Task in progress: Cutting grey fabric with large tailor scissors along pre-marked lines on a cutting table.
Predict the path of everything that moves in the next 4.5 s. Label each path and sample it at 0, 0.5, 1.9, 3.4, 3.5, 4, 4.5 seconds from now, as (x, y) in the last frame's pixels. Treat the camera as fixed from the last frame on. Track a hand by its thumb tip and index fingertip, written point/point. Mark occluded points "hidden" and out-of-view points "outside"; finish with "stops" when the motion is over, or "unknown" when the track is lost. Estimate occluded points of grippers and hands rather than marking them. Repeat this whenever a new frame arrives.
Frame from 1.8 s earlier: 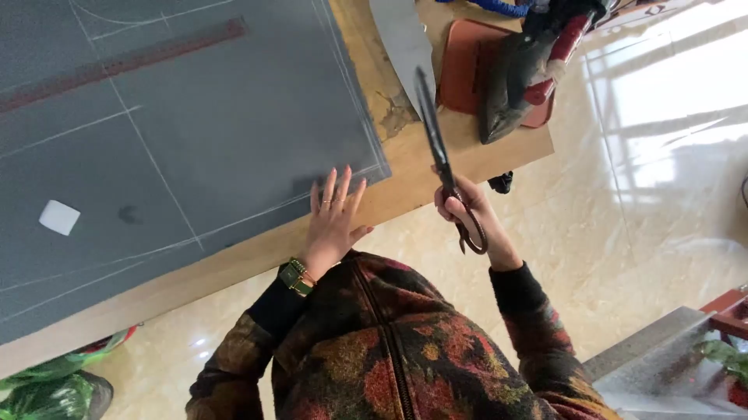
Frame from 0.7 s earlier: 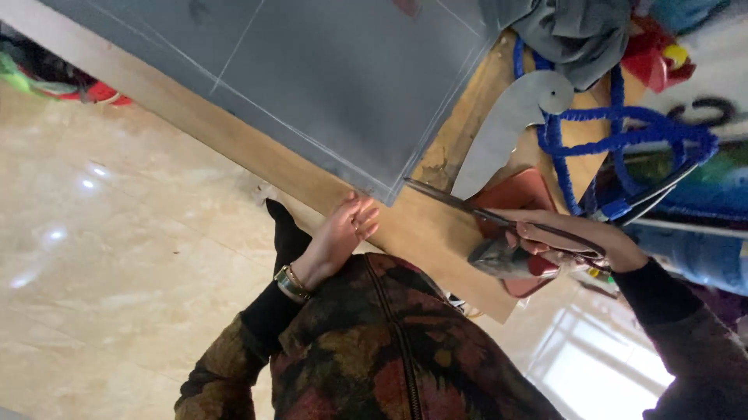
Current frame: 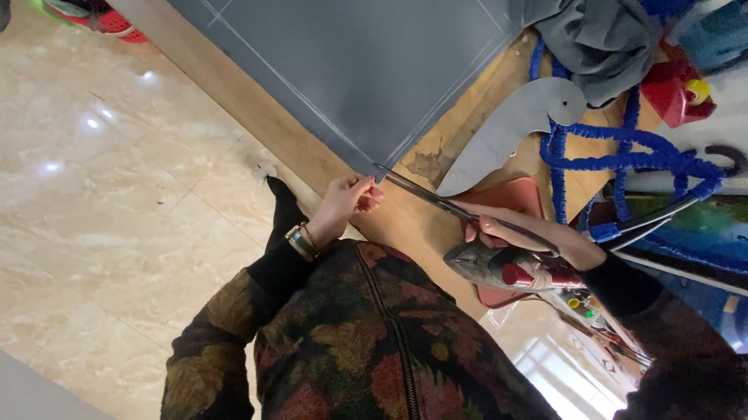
large tailor scissors: (465, 213) (440, 208) (416, 207) (372, 172) (373, 172) (350, 155) (328, 140)
grey chalk-marked fabric: (356, 52) (360, 58) (360, 57) (354, 46) (355, 44) (356, 40) (353, 31)
left hand: (374, 178)/(374, 186) (374, 178)/(371, 185) (375, 182)/(374, 189) (376, 188)/(370, 194) (377, 190)/(370, 196) (377, 196)/(371, 202) (376, 201)/(368, 206)
right hand: (484, 219)/(449, 200) (448, 219)/(427, 196) (417, 217)/(400, 193) (378, 179)/(368, 167) (377, 180)/(370, 168) (359, 162)/(356, 152) (334, 148)/(336, 139)

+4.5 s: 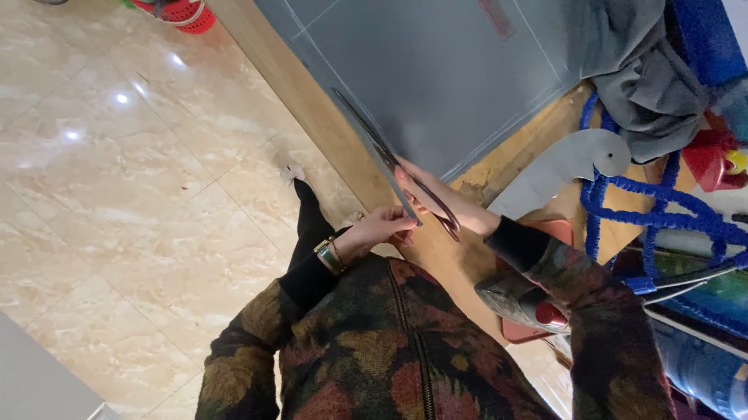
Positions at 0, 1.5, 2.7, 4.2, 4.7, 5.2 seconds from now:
large tailor scissors: (389, 160) (345, 106) (322, 72) outside outside outside
grey chalk-marked fabric: (430, 64) (418, 37) outside outside outside outside
narrow grey fabric strip: (401, 198) (392, 197) (354, 159) (348, 138) (347, 135) (343, 124)
left hand: (420, 223)/(411, 227) (417, 232)/(409, 233) (307, 81)/(297, 76) (286, 51)/(286, 46) (284, 52)/(284, 50) (281, 56)/(277, 57)
right hand: (398, 169)/(392, 159) (342, 109)/(350, 108) (316, 70)/(327, 91) outside/(286, 48) outside/(280, 27) outside/(267, 9)

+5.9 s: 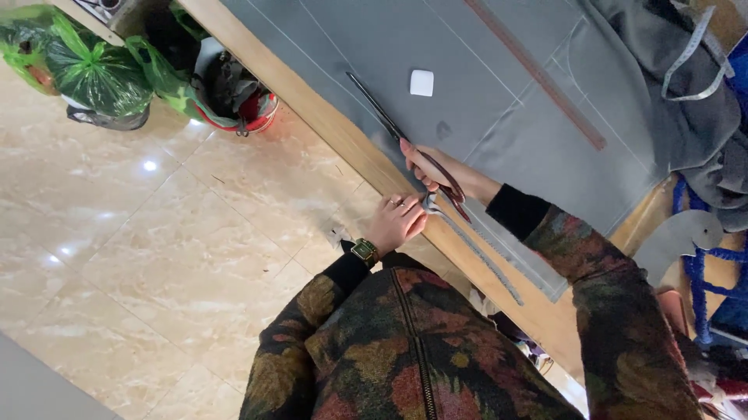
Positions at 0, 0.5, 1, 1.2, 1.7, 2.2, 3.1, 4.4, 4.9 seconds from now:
large tailor scissors: (399, 138) (381, 113) (379, 111) (377, 110) (352, 76) (332, 47) (313, 31) outside outside
grey chalk-marked fabric: (497, 96) (481, 87) (427, 20) (427, 20) outside outside outside outside outside
left hand: (424, 214)/(420, 213) (424, 216)/(419, 213) (372, 159)/(372, 140) (350, 124)/(340, 93) (348, 130)/(339, 95) (339, 135)/(337, 101) (327, 128)/(334, 101) stops
right hand: (400, 136)/(408, 166) (379, 113)/(392, 144) (377, 111)/(389, 141) (371, 110)/(387, 139) (353, 75)/(367, 108) (324, 42)/(345, 86) (308, 29)/(325, 64) outside/(306, 26) outside/(306, 13)

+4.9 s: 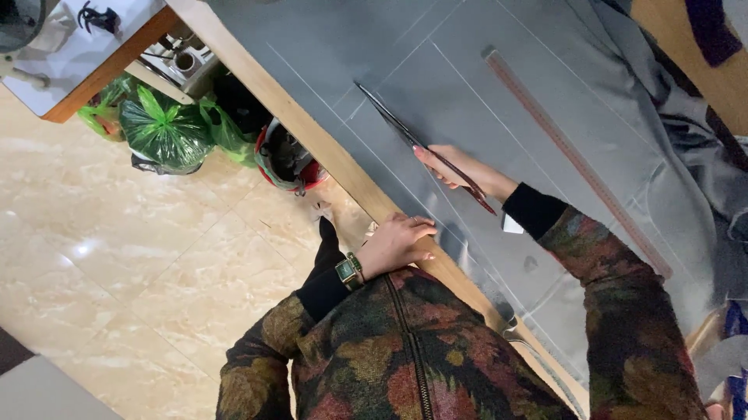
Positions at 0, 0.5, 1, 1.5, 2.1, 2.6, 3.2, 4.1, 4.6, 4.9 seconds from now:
large tailor scissors: (416, 144) (463, 155) (516, 197) (393, 176) (309, 180) (303, 119) (314, 133) (355, 194) stops
grey chalk-marked fabric: (508, 146) (515, 143) (514, 132) (474, 108) (454, 105) (435, 94) (441, 97) (448, 97) stops
narrow grey fabric strip: (538, 354) (490, 291) (417, 197) (366, 138) (366, 138) (356, 108) (354, 114) (213, 147) (275, 151) hidden
left hand: (431, 258)/(435, 234) (438, 245)/(437, 211) (281, 79)/(245, 55) (364, 155)/(371, 122) (285, 25)/(280, 12) (326, 8)/(297, 1) (337, 17)/outside (193, 139)/(212, 140) (287, 142)/(279, 119) (276, 114)/(264, 94)
right hand: (412, 146)/(429, 170) (471, 161)/(464, 181) (522, 210)/(495, 216) (397, 188)/(379, 187) (294, 191)/(313, 174) (269, 155)/(320, 121) (278, 151)/(324, 138) (329, 208)/(358, 200) stops

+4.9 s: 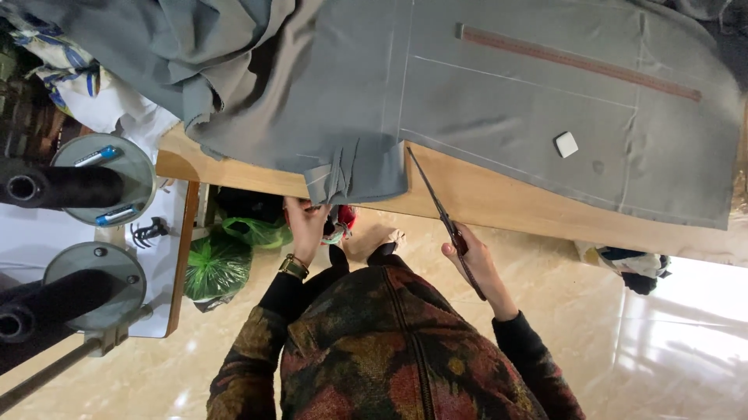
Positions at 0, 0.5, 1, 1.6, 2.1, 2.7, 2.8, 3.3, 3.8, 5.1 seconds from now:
large tailor scissors: (449, 223) (440, 232) (427, 226) (411, 215) (382, 187) (379, 177) (379, 175) (382, 171) (385, 148) (391, 86)
left hand: (328, 202)/(307, 193) (322, 255)/(313, 252) (409, 202)/(398, 174) (350, 155)/(346, 159) (360, 167)/(353, 169) (359, 170)/(352, 170) (358, 170)/(352, 170) (353, 169)/(349, 172) (349, 172)/(347, 174) (343, 172)/(339, 178)
right hand: (440, 241)/(447, 223) (441, 248)/(435, 237) (439, 235)/(417, 235) (427, 213)/(399, 230) (395, 196)/(367, 203) (387, 178)/(360, 206) (385, 179)/(360, 203) (387, 171)/(365, 197) (389, 149)/(368, 177) (394, 84)/(377, 118)

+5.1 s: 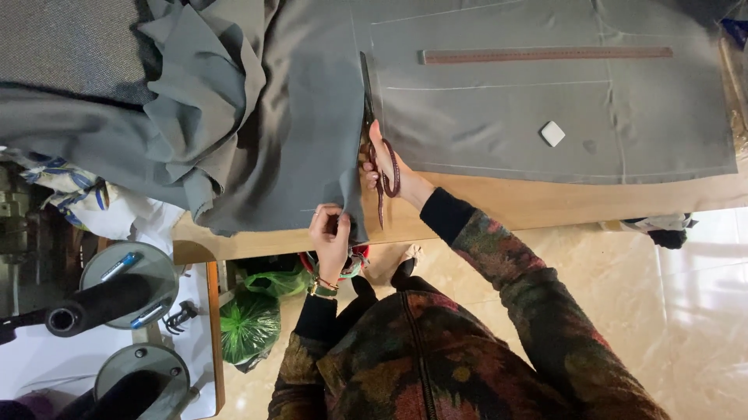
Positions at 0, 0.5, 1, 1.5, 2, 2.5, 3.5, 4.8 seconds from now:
large tailor scissors: (369, 121) (365, 100) (364, 94) (360, 74) (365, 80) (467, 202) (722, 284) outside
grey chalk-marked fabric: (450, 99) (450, 99) (450, 99) (449, 98) (450, 98) (456, 99) (540, 89) (540, 89)
left hand: (344, 212)/(343, 218) (340, 215)/(338, 224) (339, 215)/(337, 225) (340, 215)/(339, 226) (342, 214)/(340, 224) (364, 201)/(358, 195) (640, 225)/(644, 196) (723, 110)/(719, 85)
right hand: (372, 120)/(364, 153) (367, 100)/(358, 134) (364, 91)/(361, 126) (361, 69)/(357, 107) (370, 74)/(362, 110) (475, 210)/(461, 229) (732, 292)/(699, 283) outside

